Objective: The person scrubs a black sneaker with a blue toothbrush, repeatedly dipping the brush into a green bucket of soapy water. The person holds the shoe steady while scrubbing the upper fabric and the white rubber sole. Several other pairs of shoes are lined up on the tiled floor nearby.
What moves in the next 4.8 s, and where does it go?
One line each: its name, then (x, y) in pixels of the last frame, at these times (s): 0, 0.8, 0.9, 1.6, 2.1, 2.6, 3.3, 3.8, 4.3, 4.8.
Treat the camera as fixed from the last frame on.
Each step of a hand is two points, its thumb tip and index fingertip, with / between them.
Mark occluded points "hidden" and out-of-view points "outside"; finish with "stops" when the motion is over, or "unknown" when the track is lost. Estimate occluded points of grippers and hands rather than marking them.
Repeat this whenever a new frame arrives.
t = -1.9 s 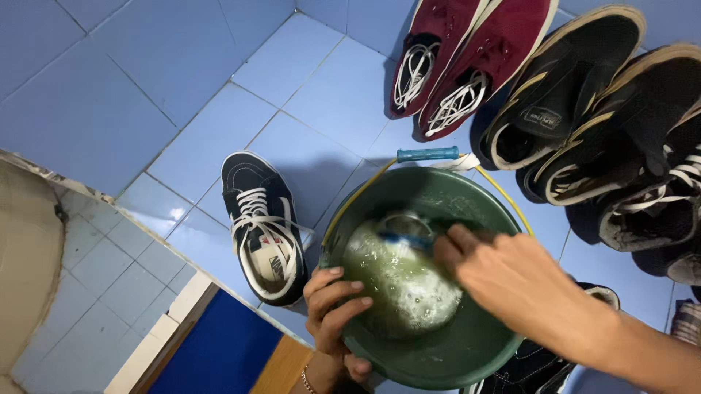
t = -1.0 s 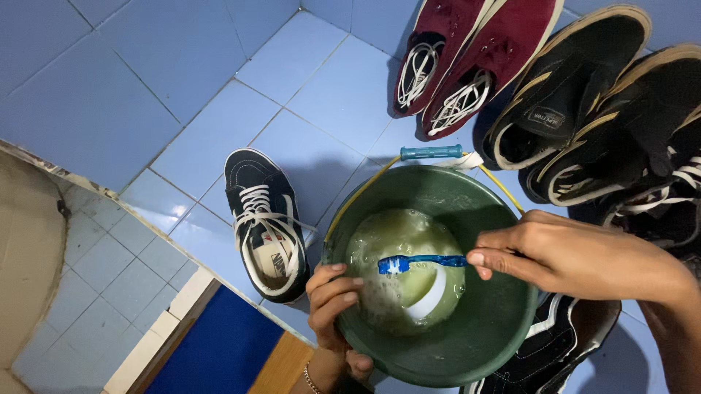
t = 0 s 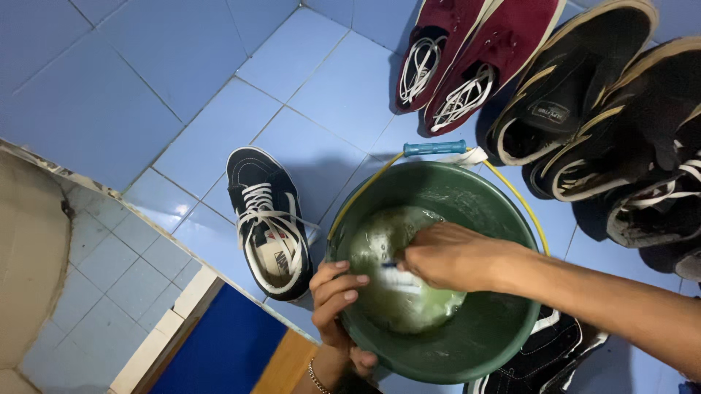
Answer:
blue toothbrush: (394, 264) (461, 282) (475, 278) (519, 273) (686, 313) (594, 307) (586, 325) (596, 323) (605, 302) (543, 342)
black sneaker with white side stripe: (539, 352) (539, 352) (539, 352) (542, 379) (522, 348) (527, 339) (523, 338) (524, 335) (537, 345) (526, 341)
left hand: (365, 365)/(352, 305) (368, 361)/(345, 301) (326, 315)/(310, 290) (613, 371)/(603, 346) (584, 332)/(583, 319) (578, 319)/(577, 315) (560, 304)/(562, 309) (560, 304)/(564, 306) (577, 313)/(571, 315) (561, 299)/(561, 310)
right hand: (422, 274)/(438, 274) (514, 286)/(506, 324) (530, 285)/(516, 322) (568, 292)/(533, 315) outside/(700, 379) (614, 368)/(618, 336) (608, 378)/(612, 352) (617, 370)/(628, 347) (628, 365)/(633, 325) outside/(580, 362)

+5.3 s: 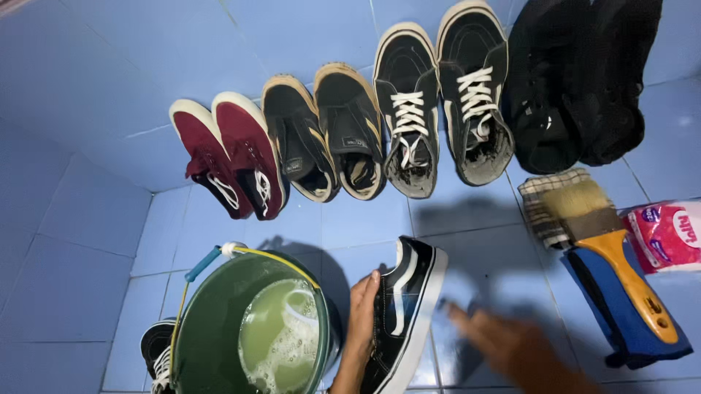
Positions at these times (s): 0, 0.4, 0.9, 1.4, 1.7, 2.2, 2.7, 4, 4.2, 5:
blue toothbrush: (427, 304) (426, 302) (418, 318) (424, 275) (429, 302) (441, 294) (458, 302) (430, 311) (440, 298) (446, 314)
left hand: (377, 278)/(393, 284) (375, 275)/(380, 295) (370, 275)/(388, 286) (384, 279)/(392, 293) (383, 279)/(378, 304) (385, 279)/(381, 300) (386, 281)/(374, 306) (381, 282)/(399, 284) (387, 286)/(405, 296) (380, 284)/(391, 301)
right hand: (483, 332)/(455, 310) (477, 325)/(454, 309) (481, 321)/(443, 312) (478, 299)/(449, 274) (488, 323)/(459, 307) (502, 328)/(478, 314) (501, 335)/(482, 318) (487, 336)/(454, 312) (500, 325)/(464, 305) (501, 329)/(473, 310)

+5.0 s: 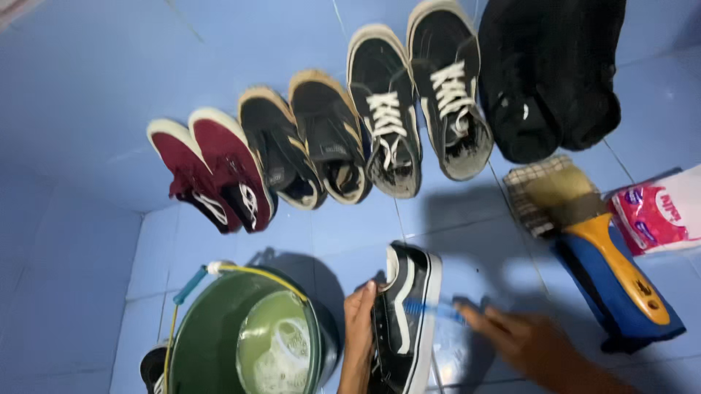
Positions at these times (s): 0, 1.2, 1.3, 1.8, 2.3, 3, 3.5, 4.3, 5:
blue toothbrush: (438, 311) (449, 258) (447, 257) (441, 249) (437, 263) (435, 268) (447, 277) (457, 281) (444, 284)
black sneaker with white side stripe: (405, 325) (409, 324) (408, 324) (407, 324) (408, 321) (407, 319) (413, 323) (416, 323) (423, 323)
left hand: (371, 286)/(383, 302) (383, 282)/(376, 309) (383, 282)/(372, 309) (381, 281)/(379, 304) (382, 282)/(380, 306) (382, 285)/(386, 300) (388, 289)/(382, 312) (389, 295)/(407, 296) (403, 300)/(417, 309)
right hand: (494, 321)/(464, 305) (450, 232)/(467, 236) (448, 231)/(462, 236) (443, 232)/(447, 235) (441, 237)/(446, 242) (440, 236)/(448, 238) (481, 306)/(471, 295) (476, 319)/(473, 322) (478, 308)/(472, 303)

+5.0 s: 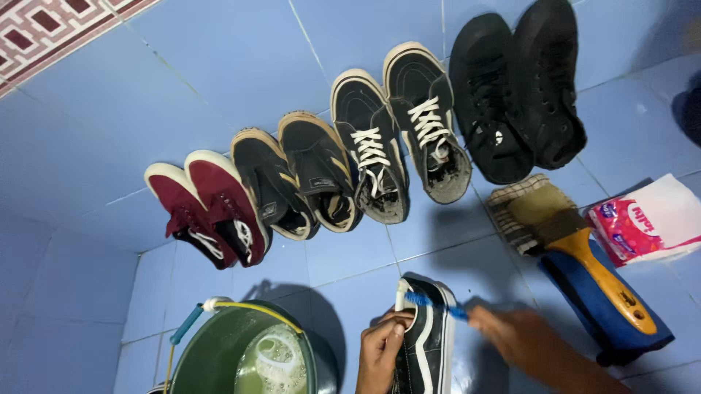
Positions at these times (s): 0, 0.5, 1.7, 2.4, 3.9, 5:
blue toothbrush: (442, 308) (454, 292) (481, 315) (474, 316) (474, 302) (470, 326)
left hand: (401, 326)/(416, 334) (420, 336)/(429, 347) (458, 367)/(445, 365) (450, 366)/(435, 382) (451, 364)/(435, 381) (443, 360)/(429, 375)
right hand: (477, 330)/(471, 326) (489, 323)/(482, 305) (518, 343)/(504, 331) (515, 337)/(508, 340) (522, 332)/(509, 337) (513, 336)/(501, 335)

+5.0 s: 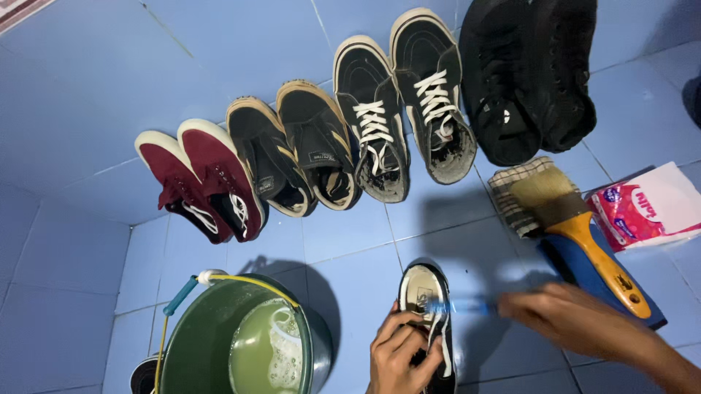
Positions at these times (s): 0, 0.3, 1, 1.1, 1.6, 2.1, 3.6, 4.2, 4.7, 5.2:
blue toothbrush: (466, 306) (454, 276) (447, 266) (449, 269) (435, 264) (415, 265) (452, 267) (466, 251) stops
black sneaker with white side stripe: (427, 335) (419, 334) (416, 322) (416, 321) (406, 319) (394, 316) (393, 279) (390, 274) stops
left hand: (438, 338)/(424, 352) (425, 325)/(411, 344) (418, 314)/(404, 331) (417, 313)/(404, 332) (405, 307)/(394, 326) (397, 303)/(387, 320) (408, 279)/(411, 271) (413, 267)/(401, 268) stops
right hand: (508, 316)/(496, 316) (490, 294)/(493, 305) (471, 274)/(483, 283) (469, 268)/(477, 276) (464, 256)/(460, 266) (440, 273)/(455, 282) (481, 296)/(481, 307) (477, 282)/(478, 293) (482, 285)/(481, 297) (482, 284)/(474, 290)

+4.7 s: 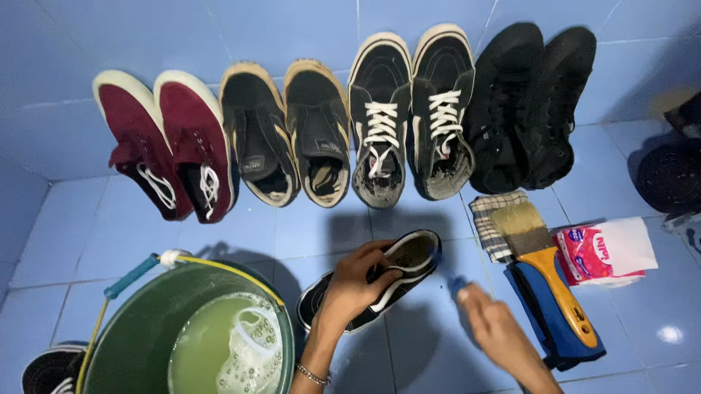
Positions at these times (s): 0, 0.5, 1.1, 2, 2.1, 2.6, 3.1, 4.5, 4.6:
blue toothbrush: (449, 276) (451, 273) (442, 278) (447, 273) (431, 291) (441, 287) (450, 275) (419, 303) (420, 305)
black sneaker with white side stripe: (377, 283) (376, 282) (376, 283) (376, 284) (376, 285) (376, 285) (376, 284) (403, 321) (404, 320)
left hand: (399, 278)/(391, 279) (400, 279)/(390, 278) (400, 279)/(389, 279) (400, 279)/(389, 279) (401, 280)/(388, 280) (402, 281)/(390, 282) (400, 279)/(398, 276) (389, 278)/(385, 295) (390, 279)/(376, 299)
right hand: (460, 308)/(454, 318) (461, 307)/(448, 312) (459, 308)/(447, 311) (456, 304)/(453, 323) (450, 311)/(443, 330) (459, 310)/(452, 332) (458, 312)/(447, 332) (440, 316)/(458, 331) (441, 319)/(459, 328)

